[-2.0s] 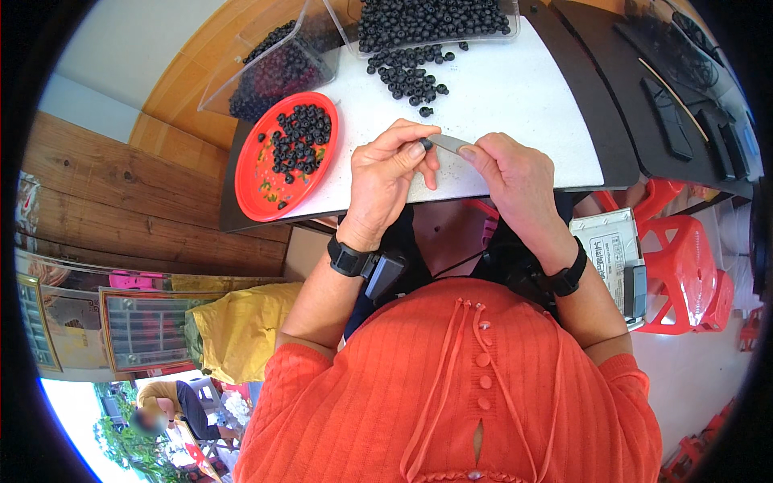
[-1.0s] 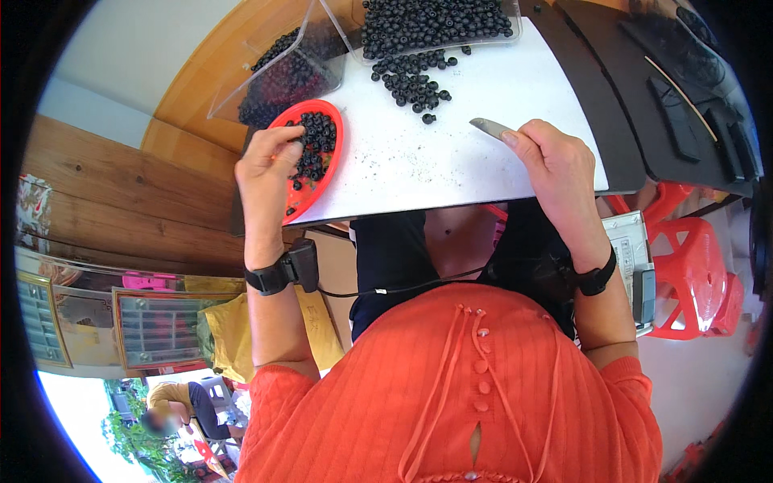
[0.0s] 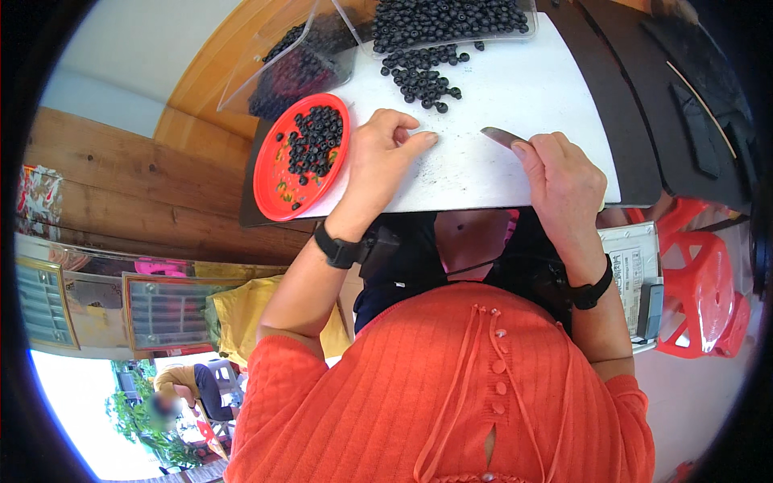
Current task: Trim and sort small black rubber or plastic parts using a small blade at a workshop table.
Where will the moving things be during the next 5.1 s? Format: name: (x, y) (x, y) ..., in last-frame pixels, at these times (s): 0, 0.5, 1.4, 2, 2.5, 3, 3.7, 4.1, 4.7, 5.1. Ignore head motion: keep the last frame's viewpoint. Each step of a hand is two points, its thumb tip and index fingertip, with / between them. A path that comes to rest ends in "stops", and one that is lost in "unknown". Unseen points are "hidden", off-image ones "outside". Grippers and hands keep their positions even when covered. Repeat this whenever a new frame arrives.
small knife: (505, 139) (506, 138) (469, 139) (469, 139) (468, 141) (465, 143) (470, 140) stops
left hand: (427, 142)/(418, 128) (430, 144)/(426, 131) (429, 136)/(443, 126) (430, 139)/(447, 121) (429, 139)/(446, 121) (430, 142)/(446, 126) (432, 143)/(451, 124) (434, 144)/(451, 123) (432, 143)/(450, 125) (426, 143)/(444, 124)
right hand: (518, 147)/(537, 156) (519, 146)/(539, 157) (481, 144)/(499, 154) (482, 144)/(499, 157) (482, 146)/(499, 158) (479, 149)/(499, 161) (483, 147)/(498, 157) stops

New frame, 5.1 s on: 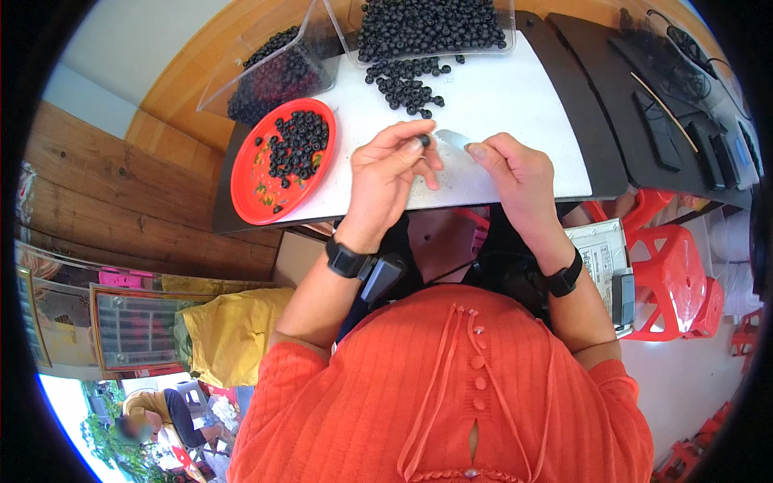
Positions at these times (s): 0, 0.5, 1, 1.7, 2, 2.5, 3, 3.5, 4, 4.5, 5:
small knife: (458, 140) (468, 137) (491, 99) (485, 59) (477, 68) (453, 104) (472, 135) (481, 138) (443, 142) (477, 120) (470, 130)
small black part: (426, 114) (426, 114) (424, 115) (426, 116) (427, 118) hidden hidden hidden hidden (419, 153) (419, 153)
left hand: (417, 145)/(433, 127) (348, 144)/(343, 126) (432, 125)/(421, 116) (436, 122)/(426, 118) (435, 125)/(426, 118) (432, 129)/(422, 118) (429, 129)/(429, 122) (420, 144)/(422, 138) (392, 158)/(394, 153) (400, 161)/(395, 160) (410, 159)/(412, 141)
right hand: (472, 149)/(483, 161) (486, 146)/(488, 151) (512, 110)/(517, 109) (502, 69)/(503, 71) (493, 72)/(493, 71) (462, 113)/(462, 108) (498, 145)/(496, 142) (503, 156)/(506, 148) (479, 154)/(478, 149) (494, 131)/(495, 129) (489, 141)/(494, 139)

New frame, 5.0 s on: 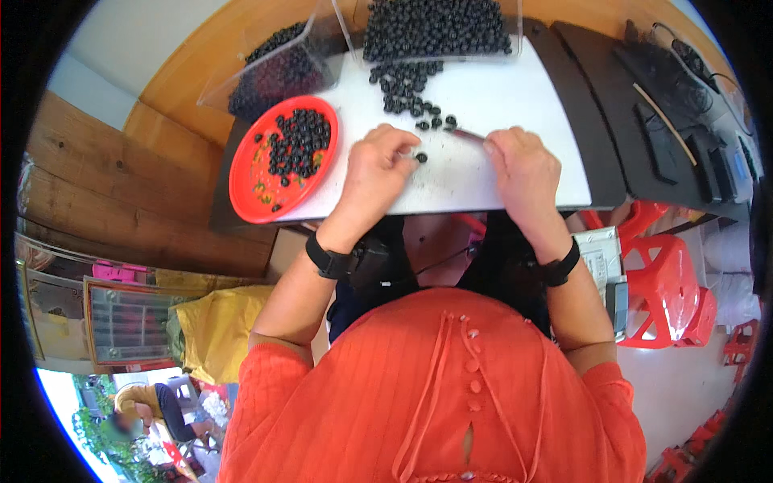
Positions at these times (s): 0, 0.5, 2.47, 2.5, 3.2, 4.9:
small knife: (472, 136) (474, 142) (449, 150) (449, 151) (444, 158) (450, 167)
small black part: (420, 157) (430, 157) (424, 152) (424, 152) (419, 153) (387, 142)
left hand: (411, 163)/(414, 145) (423, 163)/(431, 151) (415, 152)/(436, 135) (416, 152)/(436, 135) (411, 151)/(429, 140) (380, 143)/(395, 129)
right hand: (491, 148)/(495, 147) (489, 150)/(497, 149) (462, 154)/(476, 166) (462, 154)/(476, 166) (456, 162)/(478, 171) (466, 168)/(480, 176)

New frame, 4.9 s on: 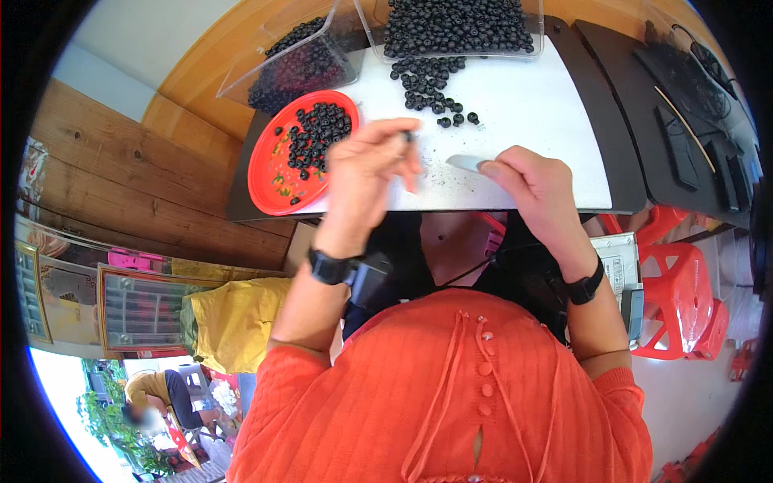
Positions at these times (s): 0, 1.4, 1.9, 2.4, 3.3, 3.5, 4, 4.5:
small knife: (470, 163) (520, 138) (523, 140) (523, 139) (521, 143) (502, 144) (513, 153) (511, 148)
small black part: (444, 122) (436, 146) (392, 171) (396, 168) (413, 162) (417, 160) (426, 155) (436, 150)
left hand: (400, 137)/(415, 123) (429, 150)/(439, 143) (397, 178)/(390, 143) (395, 173)/(394, 161) (412, 166)/(412, 151) (421, 169)/(421, 159) (407, 166)/(414, 154) (435, 160)/(442, 146)
right hand: (487, 165)/(501, 174) (535, 147)/(546, 155) (537, 146)/(547, 153) (538, 145)/(548, 152) (537, 147)/(550, 155) (517, 151)/(533, 158) (535, 164)/(535, 155) (532, 162)/(530, 153)

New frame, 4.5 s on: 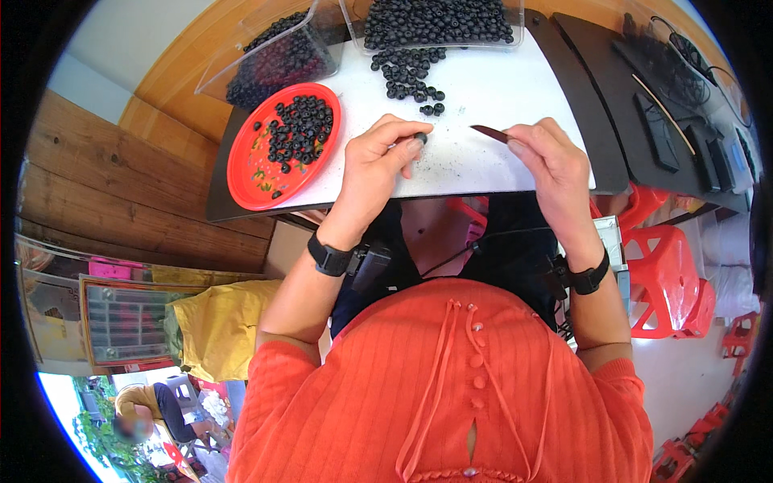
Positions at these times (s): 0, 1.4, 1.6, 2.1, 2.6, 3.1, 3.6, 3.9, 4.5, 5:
small knife: (495, 134) (452, 138) (453, 139) (447, 146) (457, 140) (448, 145) (485, 129) (492, 129) (491, 131) (455, 138)
small black part: (426, 110) (426, 110) (426, 110) (426, 110) (426, 110) (426, 110) (426, 110) (426, 111) (415, 139) (427, 139)
left hand: (418, 149)/(426, 134) (428, 141)/(443, 123) (429, 143)/(443, 126) (430, 141)/(445, 127) (432, 144)/(445, 125) (427, 142)/(442, 129) (343, 138)/(345, 121) (421, 115)/(424, 103) (410, 144)/(417, 134) (423, 143)/(433, 128)
right hand: (516, 147)/(514, 138) (468, 140)/(482, 152) (466, 139)/(485, 153) (461, 147)/(479, 157) (469, 141)/(485, 155) (464, 146)/(481, 159) (500, 132)/(511, 148) (506, 134)/(521, 151) (504, 134)/(520, 150) (470, 142)/(484, 157)

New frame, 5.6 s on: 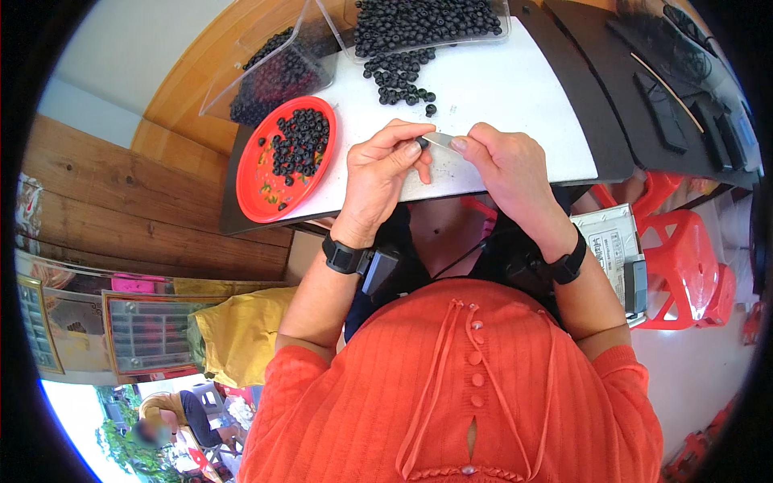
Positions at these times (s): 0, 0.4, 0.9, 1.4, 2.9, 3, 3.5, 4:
small knife: (443, 140) (443, 140) (436, 149) (442, 142) (487, 124) (489, 124) (469, 128) (448, 138)
small black part: (430, 110) (430, 110) (430, 110) (430, 110) (424, 106) (426, 106) (418, 127) (421, 137)
left hand: (417, 146)/(431, 127) (420, 144)/(433, 127) (417, 145)/(431, 129) (415, 147)/(429, 127) (426, 113)/(422, 103) (423, 110)/(421, 102) (414, 132)/(421, 124) (415, 141)/(429, 124)
right hand: (458, 141)/(477, 155) (459, 142)/(478, 155) (449, 153)/(469, 159) (455, 144)/(475, 156) (504, 129)/(517, 144) (504, 128)/(517, 143) (485, 132)/(498, 144) (462, 139)/(479, 151)

